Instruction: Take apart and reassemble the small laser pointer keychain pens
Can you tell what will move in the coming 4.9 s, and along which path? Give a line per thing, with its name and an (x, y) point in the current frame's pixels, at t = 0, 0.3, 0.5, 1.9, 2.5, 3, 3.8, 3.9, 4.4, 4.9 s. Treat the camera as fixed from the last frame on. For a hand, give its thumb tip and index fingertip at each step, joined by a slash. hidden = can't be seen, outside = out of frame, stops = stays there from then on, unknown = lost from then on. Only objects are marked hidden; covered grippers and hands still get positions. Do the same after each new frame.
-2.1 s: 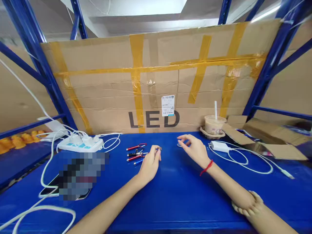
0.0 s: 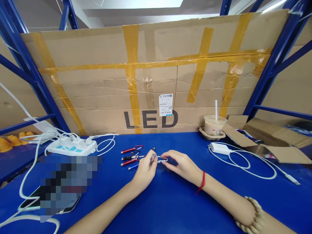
silver laser pointer pen body: (152, 160) (155, 162) (153, 162) (158, 160) (157, 158) (158, 157) (161, 166) (161, 164) (158, 157) hidden
silver carabiner keychain with end cap: (163, 159) (162, 165) (161, 165) (162, 153) (161, 154) (163, 155) (170, 172) (170, 170) (164, 163) (165, 168)
left hand: (158, 156)/(156, 162) (160, 160)/(157, 166) (160, 159)/(156, 165) (161, 161)/(164, 159) (161, 160)/(162, 152) (159, 159)/(163, 158) (162, 169)/(165, 166) (162, 166)/(165, 165) (158, 159)/(162, 158) (162, 163)/(167, 163)
right hand: (164, 162)/(161, 159) (163, 166)/(159, 165) (163, 166)/(160, 166) (167, 157)/(158, 150) (167, 156)/(158, 149) (164, 157)/(160, 153) (162, 166)/(165, 168) (161, 164)/(164, 167) (165, 158)/(162, 155) (166, 161)/(165, 161)

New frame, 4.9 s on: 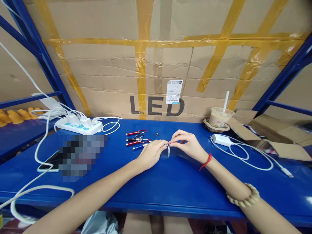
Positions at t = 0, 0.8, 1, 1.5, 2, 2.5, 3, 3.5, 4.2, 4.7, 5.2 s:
silver laser pointer pen body: hidden hidden hidden hidden hidden hidden (162, 148) (161, 148) (160, 142) (165, 142) (166, 150)
silver carabiner keychain with end cap: (169, 150) (166, 153) (166, 152) (165, 149) (165, 147) (166, 147) (167, 151) (165, 151) (165, 144) (168, 148) (169, 155)
left hand: (166, 145)/(170, 146) (164, 148)/(166, 150) (163, 148)/(165, 148) (162, 145)/(165, 146) (162, 144)/(163, 149) (163, 145)/(165, 150) (164, 149)/(164, 152) (164, 148)/(167, 149) (162, 142)/(166, 142) (165, 143)/(169, 142) (167, 151)/(168, 152)
right hand: (170, 144)/(169, 144) (165, 149)/(171, 152) (165, 146)/(170, 151) (165, 144)/(167, 148) (166, 143)/(164, 141) (169, 145)/(167, 143) (169, 147)/(169, 152) (165, 148)/(171, 152) (167, 142)/(165, 141) (169, 144)/(169, 143) (169, 151)/(171, 151)

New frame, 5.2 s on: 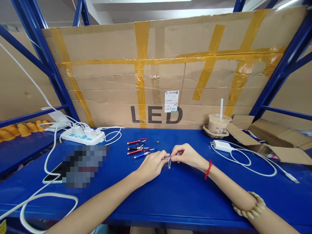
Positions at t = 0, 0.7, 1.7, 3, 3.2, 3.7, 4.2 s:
silver laser pointer pen body: (166, 158) (162, 150) (160, 147) (164, 151) (166, 152) (164, 150) hidden
silver carabiner keychain with end cap: (170, 163) (165, 154) (170, 152) (178, 145) (176, 144) (175, 144) (171, 142)
left hand: (167, 159)/(169, 160) (163, 151)/(167, 149) (162, 148)/(165, 147) (166, 151)/(168, 155) (167, 151)/(168, 157) (165, 150)/(167, 154) (164, 150)/(167, 154)
right hand: (169, 159)/(172, 158) (170, 149)/(167, 147) (170, 153)/(169, 150) (171, 141)/(169, 142) (169, 144)/(169, 142) (169, 145)/(168, 146) (171, 143)/(166, 145)

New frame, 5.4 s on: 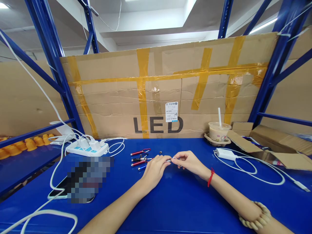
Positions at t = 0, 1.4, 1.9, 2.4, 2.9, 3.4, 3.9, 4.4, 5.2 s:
silver carabiner keychain with end cap: (175, 161) (171, 167) (171, 170) (172, 169) stops
left hand: (169, 161)/(173, 160) (168, 162)/(171, 165) (169, 165)/(170, 169) (169, 165)/(174, 163) stops
right hand: (171, 160)/(172, 162) (172, 162)/(172, 166) (170, 164)/(176, 169) (169, 164)/(177, 169) (169, 164)/(176, 167) stops

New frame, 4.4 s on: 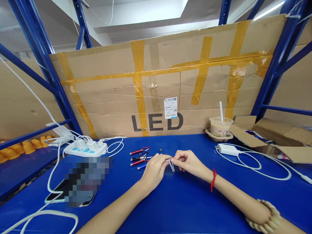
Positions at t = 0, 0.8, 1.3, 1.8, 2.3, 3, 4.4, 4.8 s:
silver carabiner keychain with end cap: (172, 166) (171, 166) (172, 166) (171, 166) (169, 161) (171, 166) (171, 156) (172, 156)
left hand: (168, 161)/(172, 161) (168, 161)/(172, 161) (168, 161)/(172, 161) (168, 162)/(172, 161) (167, 158)/(169, 163) (169, 163)/(171, 169) (168, 161)/(173, 158) (168, 161)/(172, 157)
right hand: (169, 161)/(175, 164) (169, 162)/(175, 164) (169, 161)/(174, 164) (168, 162)/(175, 164) (171, 161)/(168, 160) (171, 164)/(170, 164) (171, 157)/(173, 160) (172, 158)/(172, 159)

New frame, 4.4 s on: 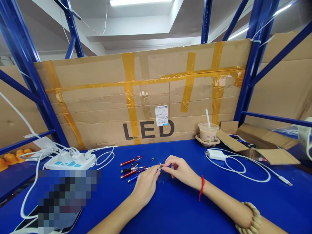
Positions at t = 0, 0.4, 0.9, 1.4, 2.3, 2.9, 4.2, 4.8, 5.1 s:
silver laser pointer pen body: (159, 169) (159, 168) (158, 171) (158, 170) (158, 169) (158, 169) (159, 175) (152, 179) (146, 176)
silver carabiner keychain with end cap: (162, 166) (163, 166) (164, 174) (164, 177) (163, 175) (162, 174) (163, 182) (159, 182) (159, 181)
left hand: (159, 172)/(164, 168) (159, 171)/(163, 167) (159, 172)/(161, 170) (159, 173)/(165, 169) (158, 173)/(163, 166) (158, 172)/(163, 169) (160, 177)/(162, 178) (155, 177)/(154, 177) (152, 174)/(139, 158)
right hand: (162, 168)/(164, 171) (163, 168)/(163, 169) (163, 169)/(165, 170) (161, 171)/(167, 173) (162, 168)/(164, 171) (162, 168)/(164, 168) (161, 176)/(167, 178) (159, 177)/(158, 175) (160, 177)/(159, 176)

